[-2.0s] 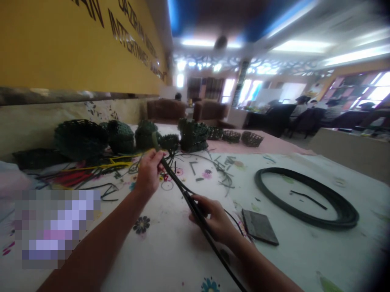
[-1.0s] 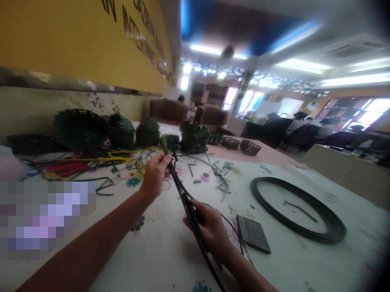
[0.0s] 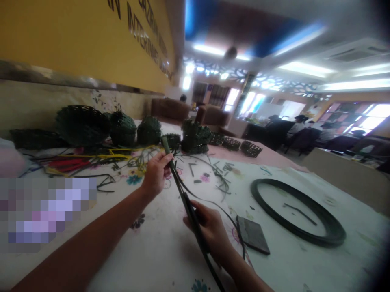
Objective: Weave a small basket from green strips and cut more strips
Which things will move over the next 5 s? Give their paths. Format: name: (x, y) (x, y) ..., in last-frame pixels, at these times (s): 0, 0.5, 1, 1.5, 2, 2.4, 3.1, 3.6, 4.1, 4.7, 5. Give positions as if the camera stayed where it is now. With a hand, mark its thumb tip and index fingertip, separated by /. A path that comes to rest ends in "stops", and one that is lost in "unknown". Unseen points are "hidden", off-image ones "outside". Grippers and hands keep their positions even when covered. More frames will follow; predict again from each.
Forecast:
right hand: (183, 218)/(183, 213) (184, 217)/(184, 205) (182, 219)/(183, 207) (185, 217)/(185, 207) (183, 217)/(184, 203) (182, 221)/(181, 210) (182, 221)/(181, 212) (181, 220)/(181, 206) (179, 222)/(180, 211) (180, 221)/(180, 213) (180, 220)/(181, 208)

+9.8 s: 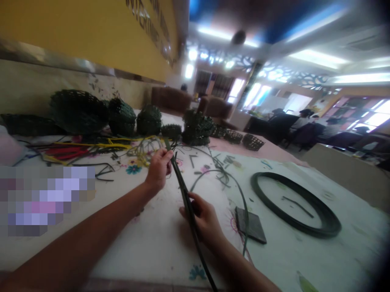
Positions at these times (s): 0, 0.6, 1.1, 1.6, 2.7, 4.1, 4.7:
black scissors: (187, 200) (187, 199) (186, 200) (189, 200) (192, 197) (198, 195) (200, 196)
long green strip: (182, 187) (182, 185) (179, 186) (183, 186) (188, 188) (196, 199) (201, 213)
left hand: (175, 152)/(168, 158) (175, 152)/(168, 159) (172, 150)/(166, 156) (176, 154)/(170, 160) (182, 159)/(176, 166) (187, 163)/(183, 166) (189, 168)/(185, 171)
right hand: (180, 209)/(181, 198) (180, 208)/(182, 198) (180, 209)/(180, 201) (182, 207)/(181, 202) (184, 203)/(185, 195) (188, 198)/(188, 191) (190, 198)/(190, 190)

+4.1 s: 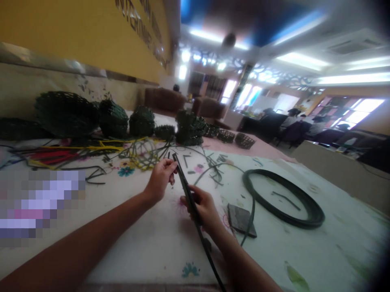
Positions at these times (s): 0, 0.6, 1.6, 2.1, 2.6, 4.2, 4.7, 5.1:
black scissors: (188, 193) (189, 195) (188, 193) (195, 188) (224, 160) (256, 183) stops
long green strip: (188, 198) (193, 211) (193, 219) (184, 228) (180, 230) (181, 232) (181, 234) (179, 235)
thin green strip: (251, 183) (251, 183) (251, 183) (251, 183) (251, 183) (302, 236) (253, 180) (233, 157)
left hand: (178, 163)/(175, 166) (180, 167)/(177, 170) (183, 172)/(179, 175) (167, 163)/(163, 164) (166, 165)/(160, 165) (165, 168)/(163, 169) stops
right hand: (180, 197)/(181, 190) (181, 197)/(182, 189) (182, 197)/(181, 194) (186, 189)/(190, 182) (217, 165)/(222, 162) (281, 199)/(278, 206) unknown

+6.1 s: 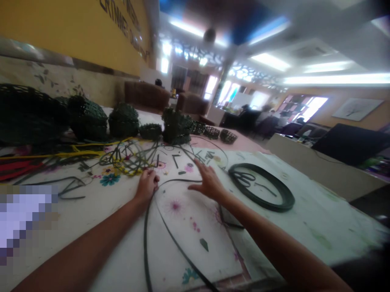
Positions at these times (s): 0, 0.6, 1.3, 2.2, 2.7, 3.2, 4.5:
long green strip: (177, 243) (178, 243) (178, 239) (187, 225) (181, 215) (216, 211) (207, 212)
thin green strip: (172, 180) (192, 177) (196, 162) stops
left hand: (157, 170)/(154, 173) (158, 171)/(155, 174) (158, 171)/(156, 173) (159, 167)/(155, 169) (150, 159)/(148, 164) (226, 265)/(233, 265) (208, 224)/(211, 222)
right hand: (189, 184)/(194, 158) (198, 171)/(199, 170) (221, 174)/(210, 163) (244, 180)/(242, 173) (209, 265)/(199, 287) (225, 134)/(218, 140) (206, 163)/(203, 165)

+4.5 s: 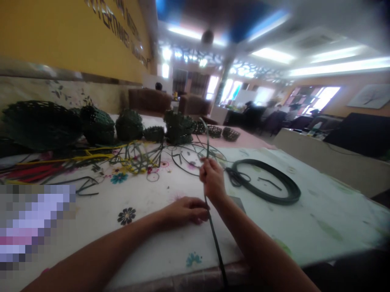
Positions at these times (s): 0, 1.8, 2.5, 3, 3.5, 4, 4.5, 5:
long green strip: (207, 203) (203, 177) (203, 177) (206, 175) (211, 194) (185, 189) (186, 195) (210, 193)
small shallow green woven basket: (154, 135) hidden (150, 121) (157, 137) (153, 138) stops
right hand: (204, 157)/(202, 161) (201, 176)/(198, 183) (200, 176)/(197, 184) (204, 173)/(200, 180) (207, 171)/(203, 178) (190, 171)/(188, 176) (183, 185)/(183, 193) (214, 161)/(213, 168)

